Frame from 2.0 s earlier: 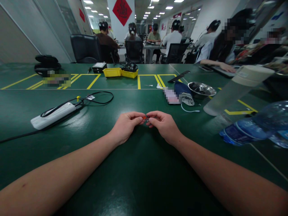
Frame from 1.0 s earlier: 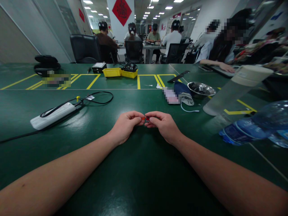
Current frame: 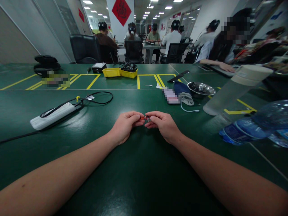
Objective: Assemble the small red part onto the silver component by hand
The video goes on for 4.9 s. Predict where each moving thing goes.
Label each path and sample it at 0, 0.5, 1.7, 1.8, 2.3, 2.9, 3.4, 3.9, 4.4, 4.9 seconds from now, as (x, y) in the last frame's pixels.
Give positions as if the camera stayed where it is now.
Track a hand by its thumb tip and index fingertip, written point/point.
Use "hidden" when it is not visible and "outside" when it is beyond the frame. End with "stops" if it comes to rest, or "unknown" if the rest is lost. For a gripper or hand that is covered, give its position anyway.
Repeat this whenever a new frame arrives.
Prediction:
left hand: (142, 116)/(144, 117) (144, 121)/(145, 119) (144, 120)/(145, 118) (144, 120)/(145, 118) (145, 121)/(146, 118) (144, 122)/(145, 119) (143, 125)/(145, 126) (142, 127)/(143, 127) (143, 126)/(145, 127) (141, 122)/(143, 123)
right hand: (150, 117)/(146, 115) (147, 119)/(146, 116) (148, 119)/(147, 116) (148, 120)/(146, 116) (148, 120)/(147, 116) (149, 120)/(145, 116) (148, 126)/(145, 124) (150, 126)/(145, 123) (150, 126)/(145, 123) (151, 123)/(145, 119)

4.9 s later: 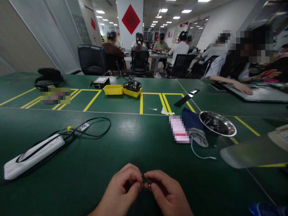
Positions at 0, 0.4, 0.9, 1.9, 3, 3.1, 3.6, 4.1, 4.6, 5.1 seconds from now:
left hand: (139, 183)/(142, 187) (139, 183)/(140, 184) (139, 184)/(139, 186) (140, 187)/(141, 181) (142, 187)/(147, 181) (143, 186)/(146, 180) (144, 186)/(142, 181) (142, 185)/(144, 179) (141, 184)/(144, 179) (141, 184)/(143, 175)
right hand: (153, 185)/(145, 178) (153, 189)/(146, 177) (152, 189)/(145, 180) (149, 188)/(146, 179) (151, 188)/(148, 175) (150, 188)/(148, 175) (150, 186)/(149, 171) (148, 187)/(146, 175) (149, 185)/(145, 173) (147, 188)/(146, 174)

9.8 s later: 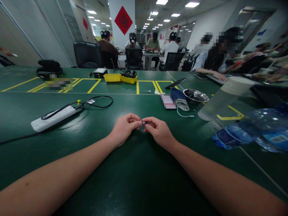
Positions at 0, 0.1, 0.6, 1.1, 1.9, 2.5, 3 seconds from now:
left hand: (143, 123)/(141, 121) (143, 123)/(141, 122) (144, 125)/(147, 126) (143, 122)/(145, 126) (144, 124)/(143, 120) (142, 122)/(143, 118) (142, 123)/(144, 118)
right hand: (146, 126)/(142, 122) (145, 126)/(142, 122) (146, 127)/(140, 119) (145, 125)/(143, 116) (144, 127)/(144, 123) (146, 126)/(148, 123) (146, 123)/(145, 120)

